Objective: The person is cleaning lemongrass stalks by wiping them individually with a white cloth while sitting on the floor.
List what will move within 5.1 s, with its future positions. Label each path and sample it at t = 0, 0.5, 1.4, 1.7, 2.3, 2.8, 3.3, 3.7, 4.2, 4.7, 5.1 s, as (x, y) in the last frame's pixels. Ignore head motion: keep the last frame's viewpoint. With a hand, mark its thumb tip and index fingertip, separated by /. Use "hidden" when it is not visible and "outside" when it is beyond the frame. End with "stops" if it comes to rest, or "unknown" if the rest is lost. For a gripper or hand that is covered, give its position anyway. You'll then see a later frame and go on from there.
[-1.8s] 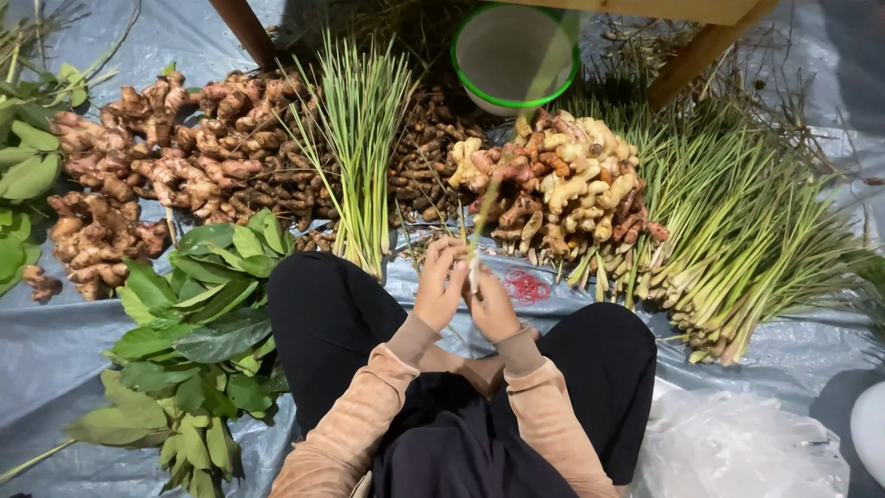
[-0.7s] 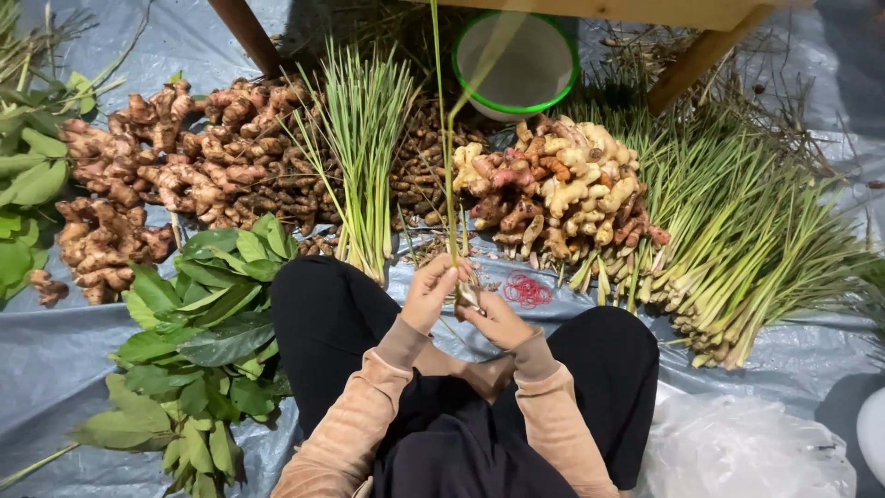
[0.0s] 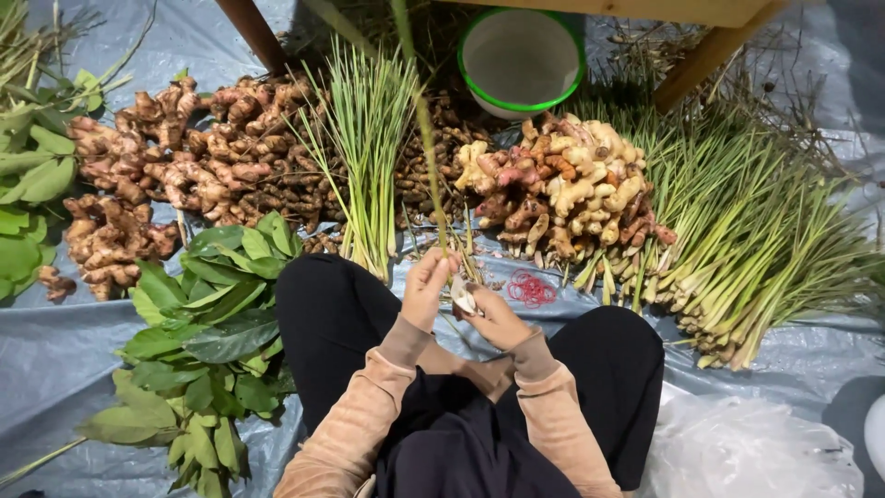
white cloth: (463, 297) (519, 261) (587, 265) (609, 271) (610, 281) (601, 279) (613, 279) (664, 290) (805, 326) (752, 306) (762, 284)
lemongrass stalk: (429, 152) (555, 185) (560, 268) (532, 270) (341, 158) hidden hidden hidden hidden hidden hidden
left hand: (446, 260)/(456, 276) (476, 279)/(489, 272) (469, 302)/(473, 300) (436, 283)/(441, 281) (345, 241)/(352, 239) (362, 245)/(360, 249) (380, 253)/(368, 256) (376, 253)/(364, 255) (382, 242)/(372, 249) (372, 239)/(364, 249) (382, 233)/(373, 226)
right hand: (457, 313)/(463, 314) (506, 267)/(500, 276) (579, 253)/(574, 256) (612, 258)/(611, 258) (621, 266)/(610, 267) (612, 265)/(601, 267) (623, 266)/(619, 267) (680, 283)/(669, 280) (798, 309)/(791, 315) (746, 313)/(758, 320) (754, 279)/(747, 285)

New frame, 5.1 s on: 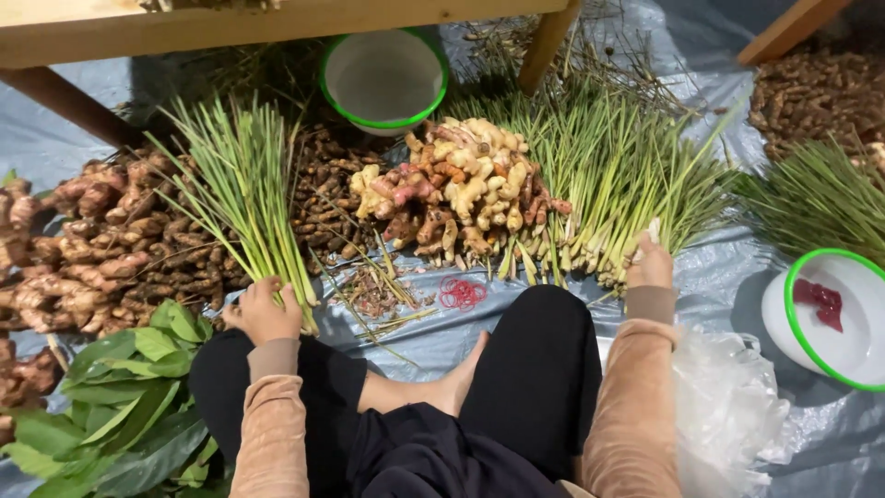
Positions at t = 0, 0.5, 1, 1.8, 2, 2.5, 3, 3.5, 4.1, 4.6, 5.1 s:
white cloth: (651, 232) (478, 274) (451, 287) (445, 279) (442, 280) (435, 278) (449, 266) (427, 292) (423, 284) (463, 270) (511, 260)
lemongrass stalk: (684, 173) (507, 141) (477, 151) (463, 167) (455, 165) (468, 160) (462, 159) (442, 159) (469, 169) (494, 210) (512, 263)
left hand: (291, 285)/(280, 281) (434, 313)/(445, 300) (426, 312)/(430, 305) (428, 314)/(430, 310) (425, 313)/(428, 307) (421, 311)/(423, 305) (426, 314)/(428, 309) (415, 309)/(422, 305) (419, 316)/(422, 316) (437, 331)/(439, 328) (427, 351)/(429, 352)
right hand: (644, 230)/(640, 236) (469, 277)/(465, 267) (464, 286)/(447, 296) (451, 269)/(424, 262) (450, 296)/(415, 264) (445, 279)/(432, 270) (462, 271)/(453, 266) (440, 280)/(431, 270) (431, 283)/(418, 280) (463, 265)/(455, 268) (518, 252)/(508, 253)

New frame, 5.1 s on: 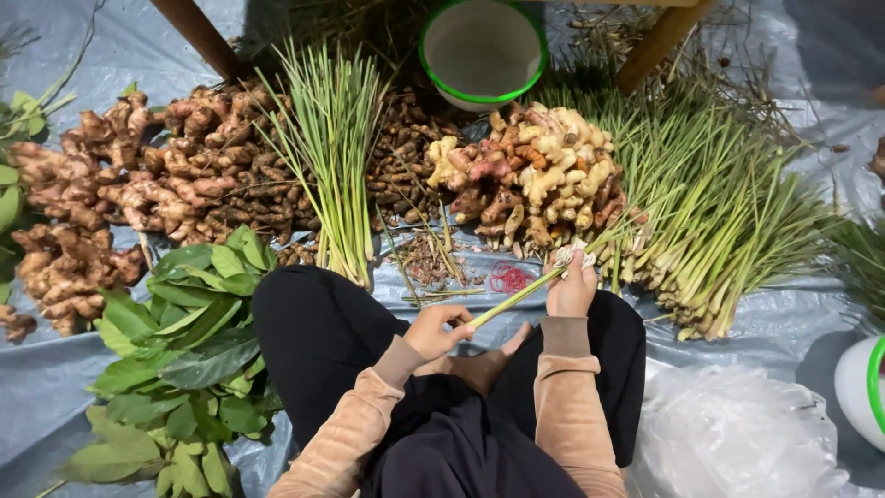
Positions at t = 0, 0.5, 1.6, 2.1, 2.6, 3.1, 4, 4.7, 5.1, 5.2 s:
white cloth: (573, 257) (580, 258) (624, 260) (530, 253) (489, 264) (490, 263) (476, 265) (471, 268) (485, 265) (490, 264)
lemongrass stalk: (574, 260) (563, 272) (505, 264) (576, 182) (550, 149) (548, 146) (542, 155) (533, 166) (553, 180) (558, 185)
left hand: (471, 330)/(473, 331) (445, 337)/(445, 339) (359, 321)/(368, 319) (462, 296)/(464, 289) (475, 284)/(476, 281) (480, 289)/(481, 285) (473, 282)/(467, 293) (464, 280)/(457, 292) (471, 288)/(469, 301) (471, 286)/(470, 305)
right hand: (581, 250)/(570, 250) (594, 249)/(583, 248) (653, 261)/(634, 249) (559, 250)/(538, 236) (525, 258)/(492, 241) (492, 265)/(486, 255) (482, 267)/(472, 266) (465, 274)/(467, 256) (488, 264)/(484, 252) (493, 263)/(486, 255)

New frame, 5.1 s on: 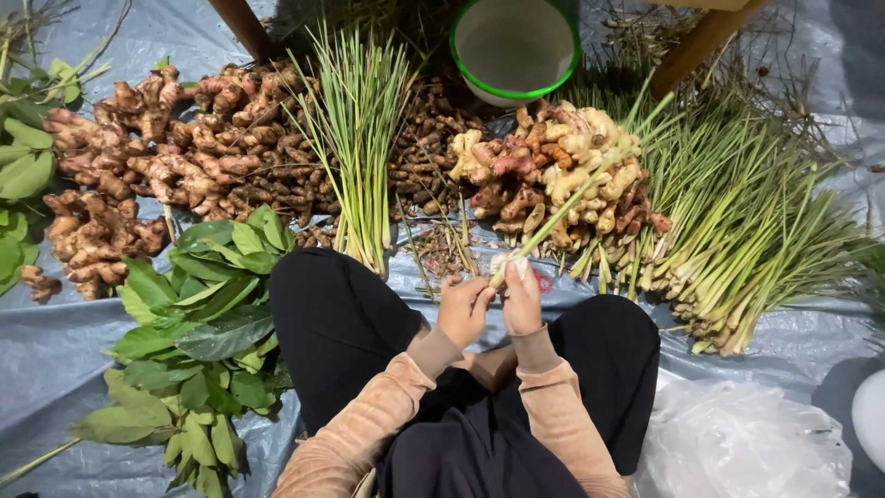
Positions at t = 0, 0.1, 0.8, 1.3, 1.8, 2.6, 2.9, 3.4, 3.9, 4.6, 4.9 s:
white cloth: (509, 266) (515, 265) (499, 271) (500, 271) (549, 268) (523, 280) (530, 278) (566, 270) (553, 255) (540, 258) (545, 260)
lemongrass stalk: (586, 185) (592, 191) (596, 161) (586, 171) (618, 212) (570, 214) (577, 222) (588, 245) (552, 236) (552, 238) (561, 237)
left hand: (494, 288)/(491, 301) (494, 286)/(491, 305) (488, 276)/(488, 290) (489, 282)/(484, 293) (502, 308)/(496, 326) (507, 307)/(513, 308) (504, 312)/(512, 315) (501, 321)/(507, 326) (495, 314)/(501, 322) stops
right hand: (512, 265)/(509, 252) (517, 265)/(511, 256) (500, 271)/(493, 267) (496, 268)/(489, 262) (552, 258)/(542, 256) (519, 270)/(508, 277) (527, 268)/(523, 274) (560, 265)/(562, 254) (559, 267)/(558, 233) (553, 270)/(546, 248) (549, 270)/(544, 252)

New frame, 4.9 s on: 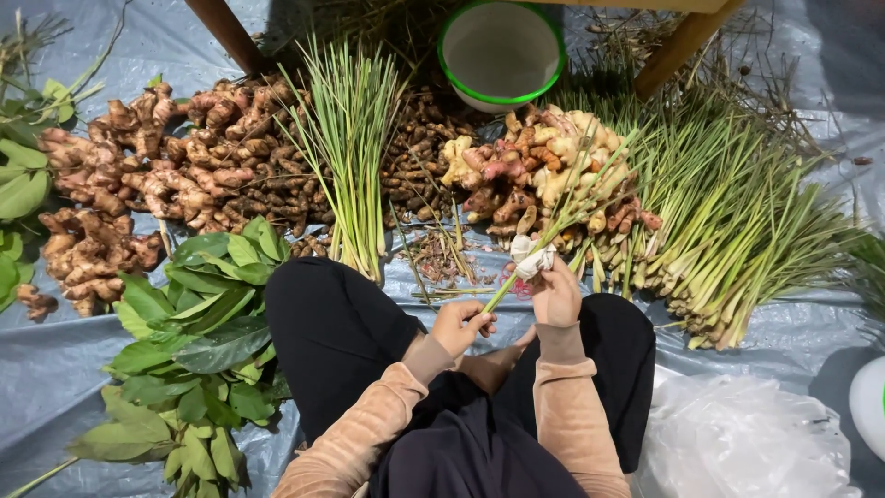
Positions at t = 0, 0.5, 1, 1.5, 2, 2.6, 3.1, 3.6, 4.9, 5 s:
white cloth: (532, 257) (528, 261) (541, 262) (577, 263) (634, 273) (551, 254) (507, 261) (489, 264) (592, 269) (607, 271)
lemongrass stalk: (549, 235) (546, 241) (559, 243) (572, 264) (563, 273) (534, 196) (529, 195) (533, 201) (577, 278) (571, 282)
left hand: (489, 316)/(493, 324) (491, 318)/(494, 327) (489, 313)/(492, 326) (491, 318)/(491, 331) (463, 299)/(459, 312) (452, 283)/(460, 293) (465, 284)/(477, 295) (470, 287)/(478, 301) (486, 312)/(483, 321) (473, 312)/(472, 319)
right hand: (537, 267)/(531, 250) (531, 266)/(528, 253) (544, 259)/(542, 247) (593, 256)/(599, 246) (656, 268)/(660, 273) (583, 250)/(566, 235) (570, 249)/(522, 230) (526, 259)/(507, 244) (617, 267)/(613, 256) (634, 270)/(623, 255)

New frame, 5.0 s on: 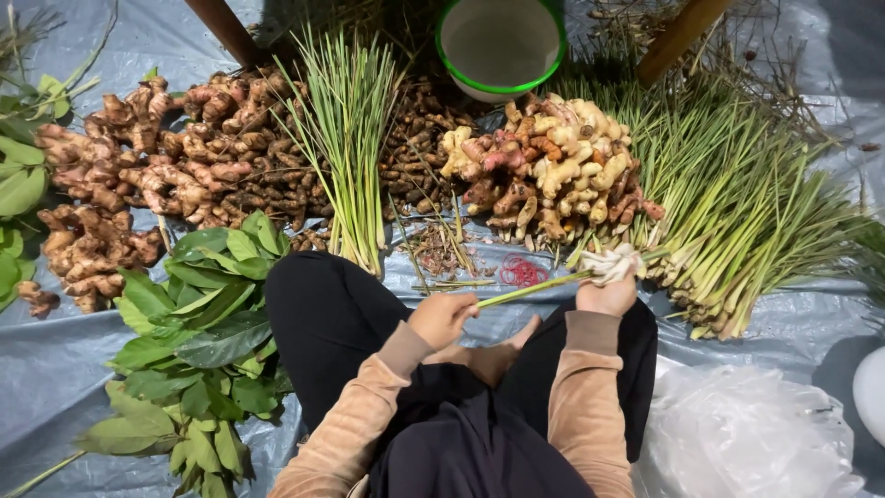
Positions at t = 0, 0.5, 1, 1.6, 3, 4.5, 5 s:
white cloth: (611, 264) (653, 273) (619, 262) (614, 269) (686, 247) (525, 268) (506, 274)
lemongrass stalk: (575, 277) (496, 235) (300, 110) hidden hidden hidden hidden
left hand: (475, 308)/(474, 315) (409, 284)/(412, 287) (331, 192)/(333, 189) (348, 215)/(342, 211) (352, 215)/(349, 217) (488, 280)/(507, 280) (493, 283)/(494, 297)
right hand: (639, 263)/(627, 248) (668, 272)/(663, 257) (636, 256)/(627, 240) (632, 263)/(622, 245) (686, 246)/(697, 248) (532, 273)/(541, 257) (512, 278)/(499, 276)

